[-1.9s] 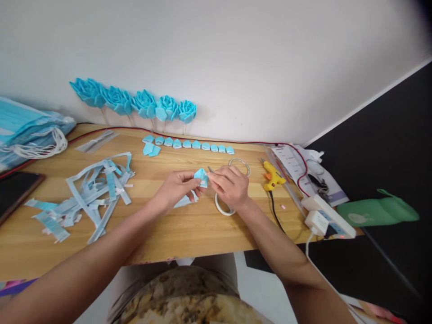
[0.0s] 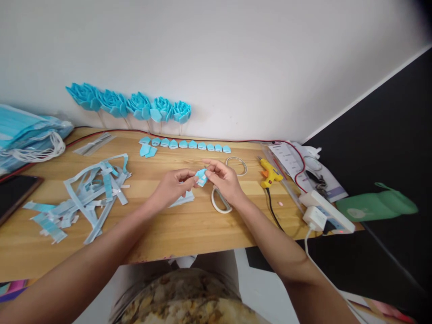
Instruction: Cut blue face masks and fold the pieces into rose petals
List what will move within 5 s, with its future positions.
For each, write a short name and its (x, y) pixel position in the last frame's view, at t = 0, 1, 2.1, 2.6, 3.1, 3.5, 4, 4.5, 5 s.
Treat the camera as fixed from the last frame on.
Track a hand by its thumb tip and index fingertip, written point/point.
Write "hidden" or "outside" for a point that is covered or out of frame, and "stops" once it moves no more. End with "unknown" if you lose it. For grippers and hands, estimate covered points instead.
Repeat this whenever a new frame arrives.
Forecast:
folded blue mask petal: (201, 177) (199, 169) (162, 153) stops
thin roll of white tape: (236, 166) (236, 166) (236, 166) (236, 166) (236, 166) (236, 166) (219, 173) (196, 158) (193, 161)
left hand: (200, 180)/(198, 185) (194, 173)/(190, 179) (200, 179)/(197, 191) (176, 153)/(180, 168) (189, 167)/(183, 183) (196, 177)/(191, 189) (212, 185)/(223, 169) (188, 165)/(188, 174) (182, 166)/(178, 179)
right hand: (206, 172)/(202, 161) (203, 174)/(200, 161) (168, 151)/(167, 146) (191, 174)/(186, 172) (206, 188)/(204, 186) (236, 177)/(233, 174) (225, 178)/(221, 180) (226, 192)/(222, 185) (223, 196)/(219, 182)

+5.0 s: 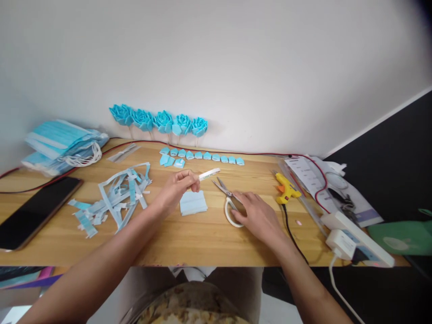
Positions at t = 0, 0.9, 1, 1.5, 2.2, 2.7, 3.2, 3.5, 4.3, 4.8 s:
white-handled scissors: (230, 199) (240, 176) (239, 179) (231, 185) (226, 197) stops
thin roll of white tape: (209, 174) (203, 165) (203, 165) (198, 161) (209, 169) (216, 178) (217, 175) (213, 173) (200, 165) (212, 172)
left hand: (199, 178)/(194, 190) (197, 172)/(198, 173) (196, 171)/(197, 174) (192, 167)/(194, 172) (202, 175)/(205, 179) (207, 185)/(209, 185) (209, 185)/(213, 185) (208, 182)/(208, 186) (196, 169)/(200, 176) (206, 182)/(208, 192)
right hand: (235, 210)/(232, 195) (242, 174)/(226, 172) (242, 177)/(225, 176) (239, 188)/(220, 183) (233, 200)/(212, 203) (233, 198)/(211, 200) (235, 194)/(215, 198) (229, 205)/(210, 204) (234, 200)/(213, 201) (237, 200)/(212, 200)

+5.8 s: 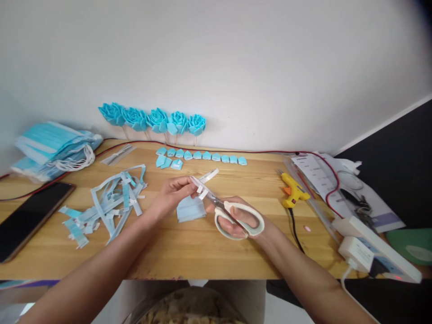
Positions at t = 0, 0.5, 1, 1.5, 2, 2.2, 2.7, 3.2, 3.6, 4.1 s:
white-handled scissors: (226, 209) (218, 221) (221, 210) (221, 208) (221, 208) (222, 208) (223, 207) (215, 221) (221, 211) (220, 213)
thin roll of white tape: (209, 177) (202, 174) (191, 169) (202, 175) (203, 173) (203, 174) (204, 172) (201, 169) (197, 169) (192, 170)
left hand: (198, 185)/(197, 195) (195, 179)/(192, 190) (185, 169)/(194, 180) (196, 183)/(197, 190) (196, 183)/(196, 195) (196, 183)/(197, 195) (197, 181)/(197, 197) (194, 176)/(193, 190) (189, 171)/(190, 185) (185, 169)/(194, 180)
right hand: (233, 209)/(209, 213) (227, 237)/(203, 225) (233, 214)/(206, 213) (231, 212)/(205, 215) (229, 205)/(208, 216) (231, 205)/(209, 216) (229, 205)/(207, 213) (213, 235)/(197, 226) (236, 217)/(204, 218) (230, 216)/(202, 220)

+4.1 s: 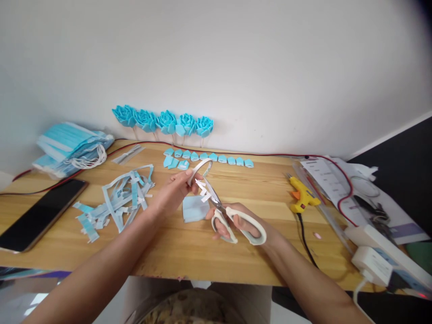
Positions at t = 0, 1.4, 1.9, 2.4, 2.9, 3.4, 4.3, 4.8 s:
white-handled scissors: (227, 214) (226, 206) (229, 205) (226, 207) (226, 206) (222, 211) (223, 206) (222, 207)
thin roll of white tape: (200, 171) (196, 168) (191, 166) (189, 167) (198, 166) (192, 166) stops
left hand: (193, 169)/(201, 181) (189, 167)/(202, 167) (186, 167)/(193, 174) (191, 168)/(198, 166) (196, 174)/(199, 166) (199, 177)/(197, 167) (201, 179)/(197, 170) (202, 180)/(198, 170)
right hand: (237, 218)/(208, 221) (229, 205)/(209, 206) (231, 204)/(211, 206) (228, 206)/(209, 209) (228, 204)/(210, 208) (223, 211)/(206, 212) (222, 205)/(207, 206) (221, 207)/(206, 208)

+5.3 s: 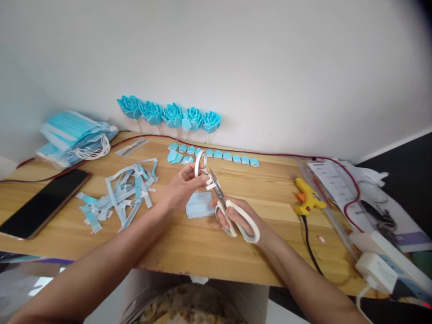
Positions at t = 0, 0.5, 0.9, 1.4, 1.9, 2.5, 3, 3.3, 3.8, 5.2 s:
white-handled scissors: (227, 207) (226, 209) (241, 202) (235, 211) (235, 210) (235, 209) (237, 209) (239, 210) (238, 206) (244, 211)
thin roll of white tape: (200, 165) (200, 166) (203, 163) (206, 167) (211, 169) (214, 171) (216, 170) (216, 168) (217, 166) (209, 167)
left hand: (208, 176)/(205, 170) (208, 177)/(206, 171) (199, 170)/(207, 167) (203, 169)/(207, 179) (205, 173)/(203, 189) (207, 177)/(205, 192) (208, 180)/(204, 195) (207, 183)/(204, 195) (210, 180)/(206, 193) (201, 169)/(208, 179)
right hand: (228, 208)/(210, 207) (229, 210)/(209, 209) (245, 201)/(223, 201) (244, 212)/(216, 218) (244, 211)/(216, 215) (246, 210)/(218, 219) (248, 206)/(217, 216) (249, 205)/(219, 215) (244, 206)/(219, 213) (258, 210)/(223, 219)

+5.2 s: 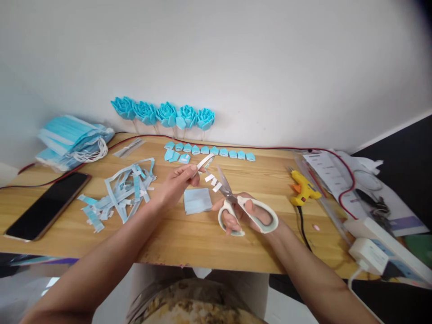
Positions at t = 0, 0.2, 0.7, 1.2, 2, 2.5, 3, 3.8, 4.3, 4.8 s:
white-handled scissors: (237, 203) (235, 203) (233, 203) (230, 204) (233, 204) (231, 205) (231, 204) (232, 205) (232, 206) (228, 205)
thin roll of white tape: (204, 163) (203, 163) (201, 164) (206, 168) (207, 165) (204, 163) (212, 167) stops
left hand: (196, 166)/(203, 175) (195, 165)/(205, 171) (195, 167)/(202, 177) (194, 163)/(203, 183) (199, 173)/(203, 179) (197, 169)/(202, 175) (202, 176)/(198, 189) (203, 176)/(209, 181) (202, 175)/(206, 183) (203, 174)/(196, 187)
right hand: (249, 202)/(218, 212) (244, 201)/(219, 213) (240, 200)/(219, 215) (238, 201)/(217, 216) (241, 200)/(216, 212) (238, 207)/(216, 216) (238, 205)/(214, 214) (235, 202)/(215, 217) (230, 207)/(213, 214) (234, 215)/(209, 206)

